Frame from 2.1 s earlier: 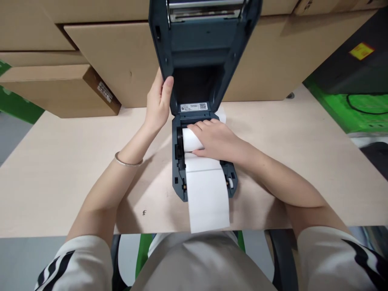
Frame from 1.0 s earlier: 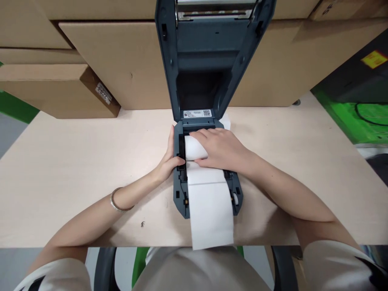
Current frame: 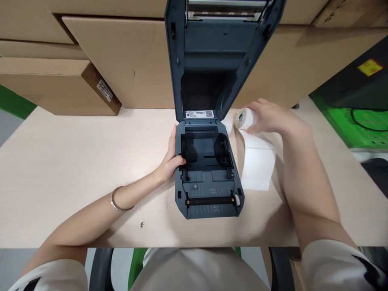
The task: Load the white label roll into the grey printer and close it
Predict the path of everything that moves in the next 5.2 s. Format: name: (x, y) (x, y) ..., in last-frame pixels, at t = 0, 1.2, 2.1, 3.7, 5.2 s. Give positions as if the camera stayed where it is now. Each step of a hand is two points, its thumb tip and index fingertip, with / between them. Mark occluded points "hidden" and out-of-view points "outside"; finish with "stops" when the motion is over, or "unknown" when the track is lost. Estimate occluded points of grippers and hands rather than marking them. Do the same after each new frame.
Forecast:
small white label roll: (227, 126) (229, 125) hidden (197, 154) (206, 155)
left hand: (185, 161)/(178, 123) (186, 161)/(179, 123) (187, 160)/(181, 123) (187, 160)/(179, 123) (222, 233)/(230, 171)
right hand: (246, 129)/(243, 111) (222, 127)/(227, 134) unknown

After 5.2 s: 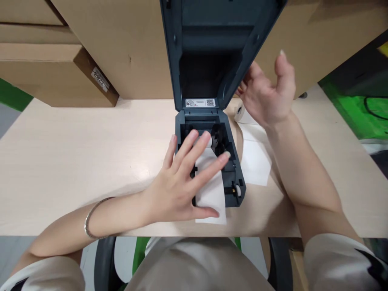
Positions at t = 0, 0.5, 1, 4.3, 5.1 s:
grey label printer with hinged lid: (206, 117) (218, 146) (210, 159) (209, 119) (204, 115)
small white label roll: (205, 140) hidden hidden (207, 148) (212, 148)
right hand: (285, 47)/(226, 56) (251, 75)/(207, 88) (218, 197)/(190, 134) (221, 171)/(218, 173) (201, 139)/(201, 144)

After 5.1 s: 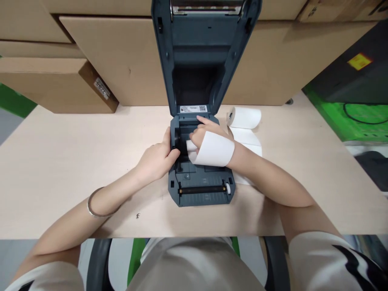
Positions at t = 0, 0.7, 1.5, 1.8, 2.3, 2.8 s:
large white label roll: (244, 117) (244, 117) hidden hidden (194, 143) (191, 141)
small white label roll: (197, 146) (226, 113) (224, 123) stops
right hand: (195, 142)/(195, 146) (221, 117)/(222, 111) unknown

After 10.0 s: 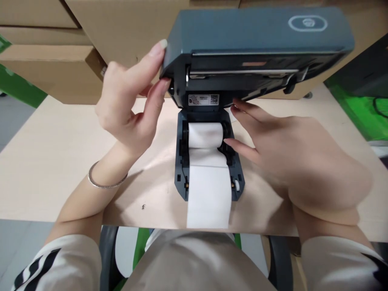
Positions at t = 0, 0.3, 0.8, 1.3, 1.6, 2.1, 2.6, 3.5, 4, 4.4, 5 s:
large white label roll: (206, 135) (206, 135) (206, 135) (206, 135) (204, 134) (239, 115) (249, 127) stops
small white label roll: (235, 109) (235, 109) (235, 109) (235, 109) (235, 109) (235, 109) (235, 109) (234, 109) (231, 116) (203, 144) (199, 143)
right hand: (232, 139)/(228, 108) (225, 125)/(218, 98) (238, 84)/(220, 87) (211, 120)/(210, 113) (204, 145)/(202, 129) (237, 139)/(234, 103) (245, 137)/(244, 122) (233, 119)/(228, 114) (236, 113)/(225, 108) (212, 138)/(204, 142) (207, 157)/(205, 148)

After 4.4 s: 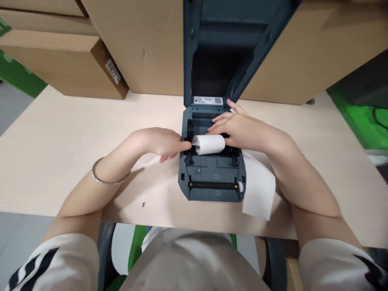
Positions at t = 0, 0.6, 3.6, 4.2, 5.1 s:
grey label printer with hinged lid: (211, 113) (211, 113) hidden (211, 148) (213, 149)
left hand: (190, 146)/(170, 161) (188, 147)/(170, 160) (194, 215)/(203, 230) (192, 194)/(200, 192) (208, 195)/(210, 202)
right hand: (217, 138)/(207, 142) (213, 157)/(210, 148) unknown

